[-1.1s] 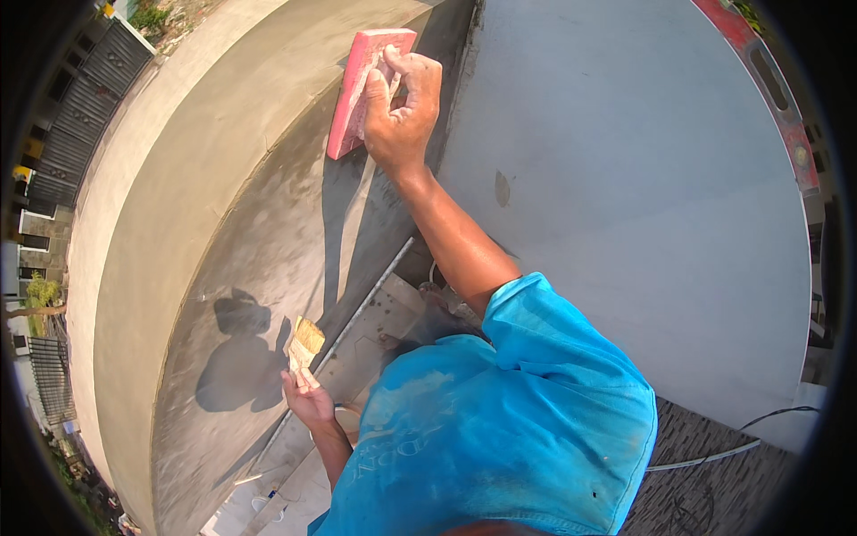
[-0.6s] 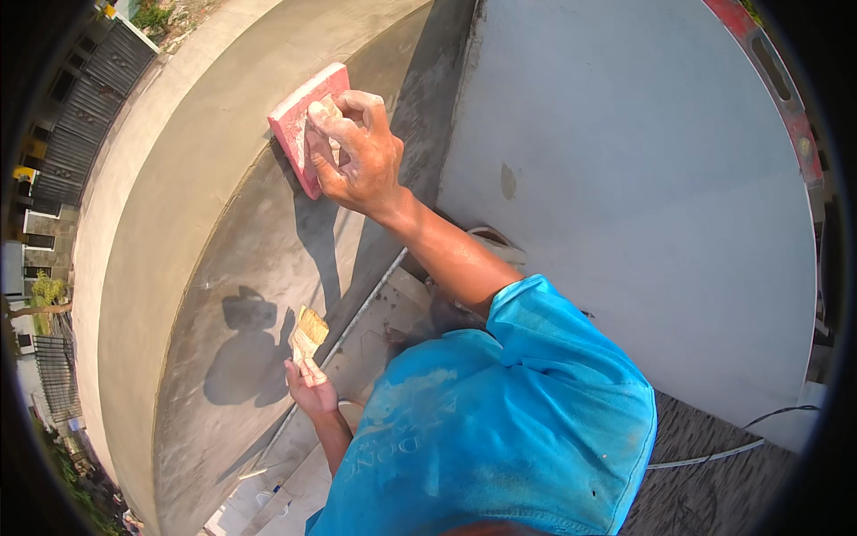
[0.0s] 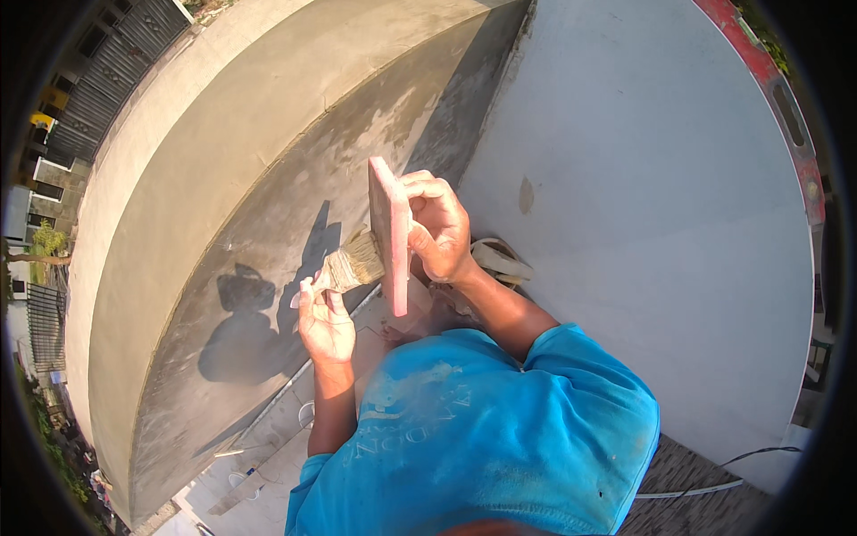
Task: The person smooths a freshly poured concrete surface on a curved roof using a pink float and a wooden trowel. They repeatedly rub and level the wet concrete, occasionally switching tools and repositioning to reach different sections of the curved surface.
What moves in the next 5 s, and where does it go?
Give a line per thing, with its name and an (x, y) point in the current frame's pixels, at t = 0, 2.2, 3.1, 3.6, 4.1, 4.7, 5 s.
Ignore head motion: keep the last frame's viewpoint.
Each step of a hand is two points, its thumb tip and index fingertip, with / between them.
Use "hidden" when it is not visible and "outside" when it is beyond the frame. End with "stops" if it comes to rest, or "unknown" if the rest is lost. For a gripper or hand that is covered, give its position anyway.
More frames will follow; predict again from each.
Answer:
pink plastering float: (390, 234) (354, 160) (352, 291) (321, 232) (345, 218) (376, 144) (372, 210)
wooden-handled paintbrush: (344, 268) (312, 320) (327, 303) (328, 335) (324, 330) stops
left hand: (298, 295)/(303, 283) (287, 346)/(289, 338) (298, 325)/(303, 315) (305, 363)/(309, 356) (300, 357)/(304, 350) stops
right hand: (400, 222)/(401, 189) (359, 144)/(374, 129) (359, 298)/(359, 275) (330, 247)/(323, 240) (347, 224)/(348, 210) (373, 149)/(397, 127) (374, 214)/(374, 203)

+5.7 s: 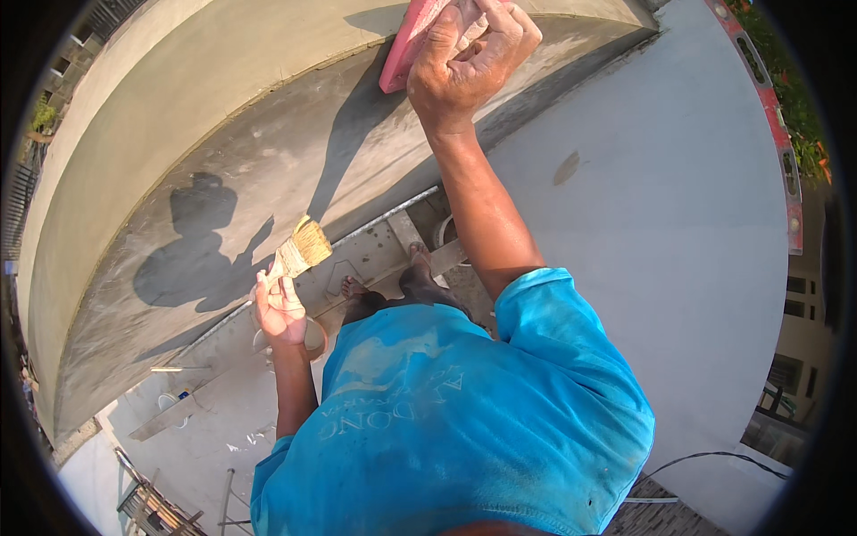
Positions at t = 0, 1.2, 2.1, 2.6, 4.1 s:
pink plastering float: (423, 36) (407, 137) (420, 117) (404, 115) (439, 34)
wooden-handled paintbrush: (297, 253) (314, 260) (307, 251) (307, 256) (306, 263)
right hand: (445, 16)/outside (395, 150)/(410, 134) (411, 129)/(415, 115) (383, 134)/(396, 121) (422, 42)/(441, 29)

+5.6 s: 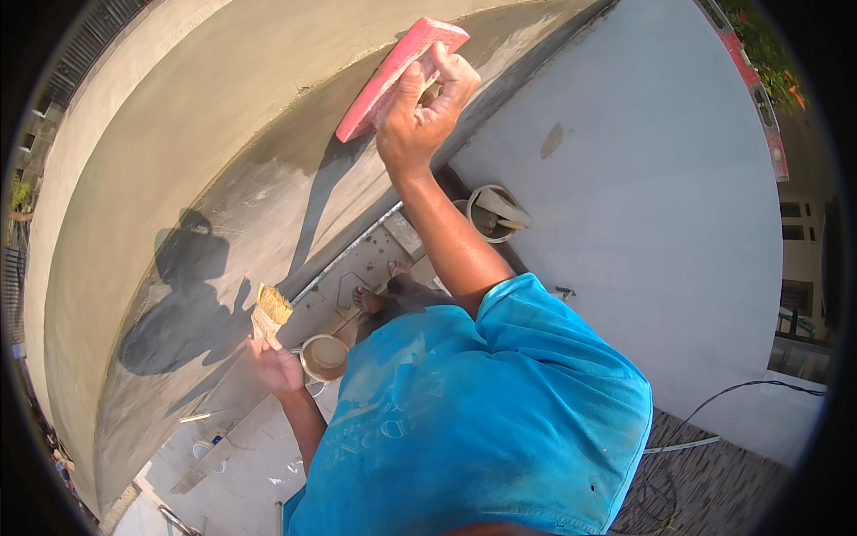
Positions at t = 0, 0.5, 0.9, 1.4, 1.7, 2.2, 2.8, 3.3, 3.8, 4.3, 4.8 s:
pink plastering float: (399, 78) (488, 57) (439, 67) (370, 213) (459, 119) (357, 93) (348, 61) (436, 1) (362, 60) (416, 211) (363, 84)
wooden-handled paintbrush: (269, 316) (267, 328) (269, 328) (287, 284) (355, 273) (328, 275) (323, 276) (324, 288) (323, 292) (357, 227) (317, 276)
left hand: (246, 346)/(251, 328) (247, 355)/(252, 338) (247, 354)/(251, 338) (254, 305)/(259, 290) (301, 286)/(302, 275) (285, 308)/(286, 295) (286, 314)/(288, 300) (294, 327)/(293, 314) (296, 332)/(294, 318) (303, 258)/(311, 241) (282, 316)/(285, 302)
right hand: (415, 70)/(435, 49) (513, 49)/(516, 47) (452, 60)/(470, 49) (371, 219)/(376, 193) (475, 132)/(480, 77) (309, 38)/(291, 39) (323, 30)/(285, 25) outside (343, 30)/(310, 34) (448, 225)/(421, 184) (352, 110)/(366, 59)

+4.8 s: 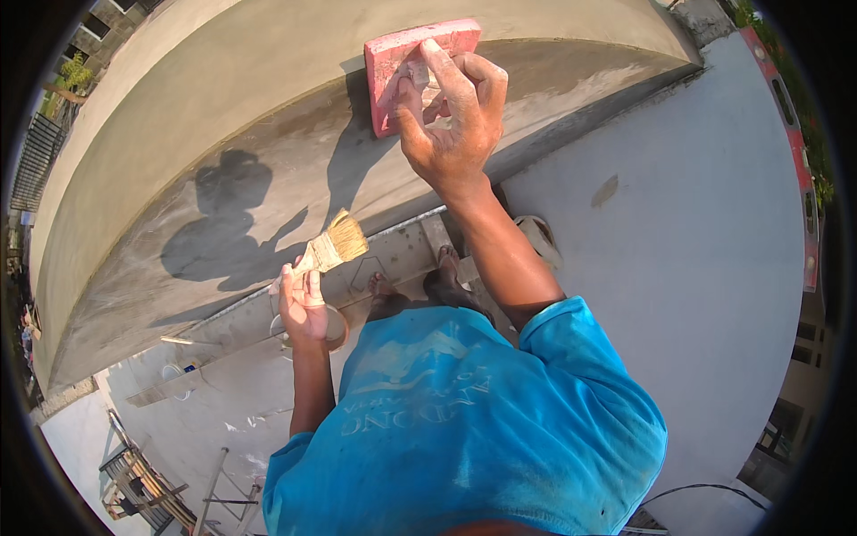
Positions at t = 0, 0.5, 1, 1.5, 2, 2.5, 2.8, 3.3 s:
pink plastering float: (418, 75) (509, 51) (485, 57) (511, 63) (479, 73) (464, 75) (544, 96) (354, 48)
right hand: (402, 98)/(424, 50) (502, 56)/(543, 33) (478, 51)/(516, 39) (511, 60)/(542, 50) (477, 72)/(507, 55) (458, 77)/(488, 59) (539, 102)/(549, 90) (357, 23)/(314, 12)

